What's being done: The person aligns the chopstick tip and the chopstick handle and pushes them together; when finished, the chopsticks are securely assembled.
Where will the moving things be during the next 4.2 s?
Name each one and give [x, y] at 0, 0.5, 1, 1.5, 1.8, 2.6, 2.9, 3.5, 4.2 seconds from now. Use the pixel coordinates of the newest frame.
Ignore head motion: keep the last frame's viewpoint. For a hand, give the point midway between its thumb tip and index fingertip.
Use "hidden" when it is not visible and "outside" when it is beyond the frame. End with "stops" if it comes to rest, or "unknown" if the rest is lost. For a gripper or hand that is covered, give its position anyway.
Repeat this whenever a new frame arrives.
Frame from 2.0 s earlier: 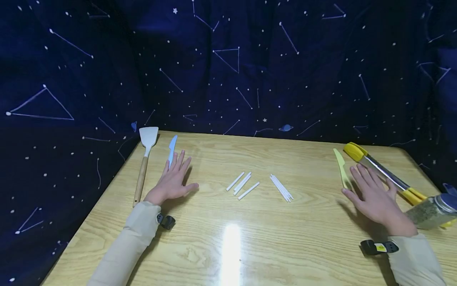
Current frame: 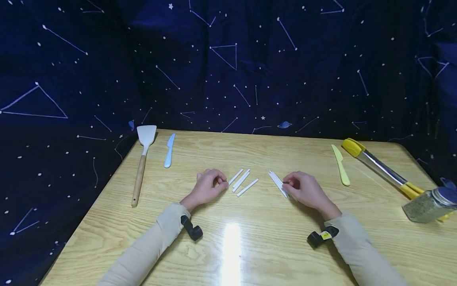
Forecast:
white chopstick handle: [235, 177] [235, 178] [235, 179] [236, 176] [236, 174] [242, 174] [245, 177] [248, 180] [249, 181]
white chopstick tip: [281, 183] [281, 183] [280, 182] [280, 180] [282, 176] [294, 167] [293, 170] [285, 177] [284, 178]
right hand: [289, 184] [288, 185] [288, 184] [288, 181] [289, 179] [295, 173] [293, 171] [285, 178] [285, 179]

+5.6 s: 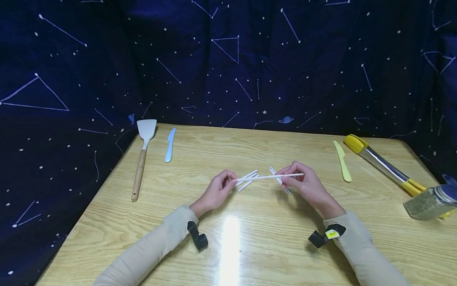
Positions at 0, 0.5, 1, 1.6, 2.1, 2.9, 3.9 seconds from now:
white chopstick handle: [251, 179] [251, 178] [252, 181] [253, 182] [253, 181] [255, 181] [249, 213]
white chopstick tip: [286, 176] [286, 174] [286, 177] [286, 177] [286, 177] [288, 172] [275, 187]
left hand: [242, 180] [242, 180] [243, 182] [244, 184] [244, 184] [247, 185] [263, 199]

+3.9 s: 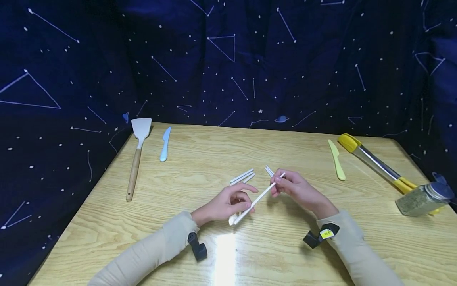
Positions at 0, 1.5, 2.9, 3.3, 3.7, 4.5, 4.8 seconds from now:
white chopstick handle: [246, 212] [234, 204] [207, 180] [207, 183] [207, 183] hidden hidden
white chopstick tip: [271, 186] [240, 167] [209, 153] [211, 159] stops
left hand: [259, 198] [244, 185] [216, 170] [215, 172] [215, 168] [229, 172] [236, 177]
right hand: [277, 181] [285, 177] [290, 175] [287, 177] [286, 177] stops

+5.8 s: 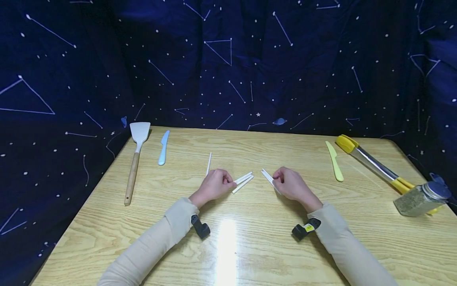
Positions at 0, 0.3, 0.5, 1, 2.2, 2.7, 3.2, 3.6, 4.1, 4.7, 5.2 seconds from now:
white chopstick handle: [241, 178] [241, 175] [242, 173] [249, 175] [252, 178] [253, 179] [253, 180] [253, 180] [253, 181] [253, 176] [252, 190]
white chopstick tip: [271, 178] [275, 170] [275, 166] [282, 165] [284, 168] [284, 169] [283, 170] [283, 170] [283, 171] [281, 164] [277, 168]
left hand: [238, 183] [236, 181] [237, 180] [243, 181] [245, 182] [246, 183] [246, 184] [246, 185] [246, 185] [246, 182] [253, 179]
right hand: [280, 179] [281, 172] [282, 170] [282, 167] [284, 169] [283, 170] [283, 171] [281, 172] [280, 173] [283, 164] [284, 164]

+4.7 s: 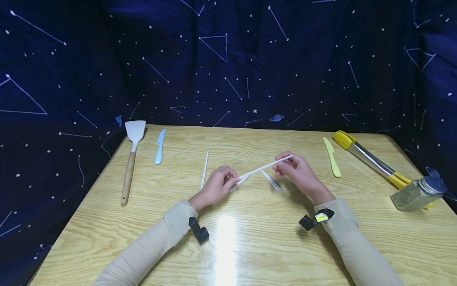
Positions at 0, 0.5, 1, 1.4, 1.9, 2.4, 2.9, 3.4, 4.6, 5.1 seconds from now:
white chopstick handle: [203, 182] [203, 182] [203, 182] [203, 182] [203, 182] [203, 182] [203, 182] [203, 182] [192, 184] [190, 185]
white chopstick tip: [206, 160] [206, 160] [206, 160] [206, 160] [206, 160] [206, 160] [206, 160] [206, 160] [197, 160] [197, 159]
white chopstick handle: [250, 173] [249, 187] [247, 207] [248, 213] [245, 209] [233, 198] [214, 189] [209, 188] [193, 185] [192, 185]
white chopstick tip: [278, 161] [274, 165] [266, 176] [263, 180] [260, 176] [239, 164] [216, 158] [214, 163] [199, 161] [199, 160]
left hand: [243, 180] [250, 177] [262, 189] [262, 196] [259, 193] [242, 180] [221, 173] [218, 176] [202, 174] [206, 171]
right hand: [281, 161] [281, 162] [272, 171] [268, 173] [268, 170] [269, 171] [269, 172] [268, 172] [278, 178] [277, 180]

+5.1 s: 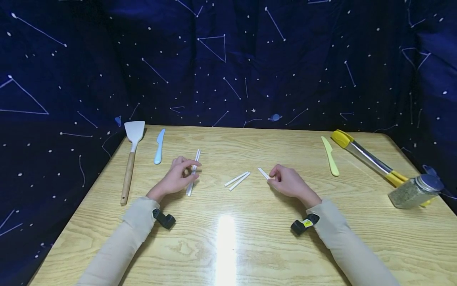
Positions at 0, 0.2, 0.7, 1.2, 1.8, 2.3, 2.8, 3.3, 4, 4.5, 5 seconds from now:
white chopstick handle: [236, 179] [236, 179] [236, 179] [237, 179] [239, 180] [244, 176] stops
white chopstick tip: [267, 176] [267, 176] [267, 176] [266, 177] [267, 175] [271, 167] [277, 163] stops
left hand: [205, 171] [209, 171] [225, 175] [234, 183] [233, 184] [239, 180] [241, 180] stops
right hand: [275, 179] [275, 179] [274, 180] [275, 181] [272, 177] [274, 169] [277, 164] [278, 164] [280, 163] [280, 165] [277, 166]

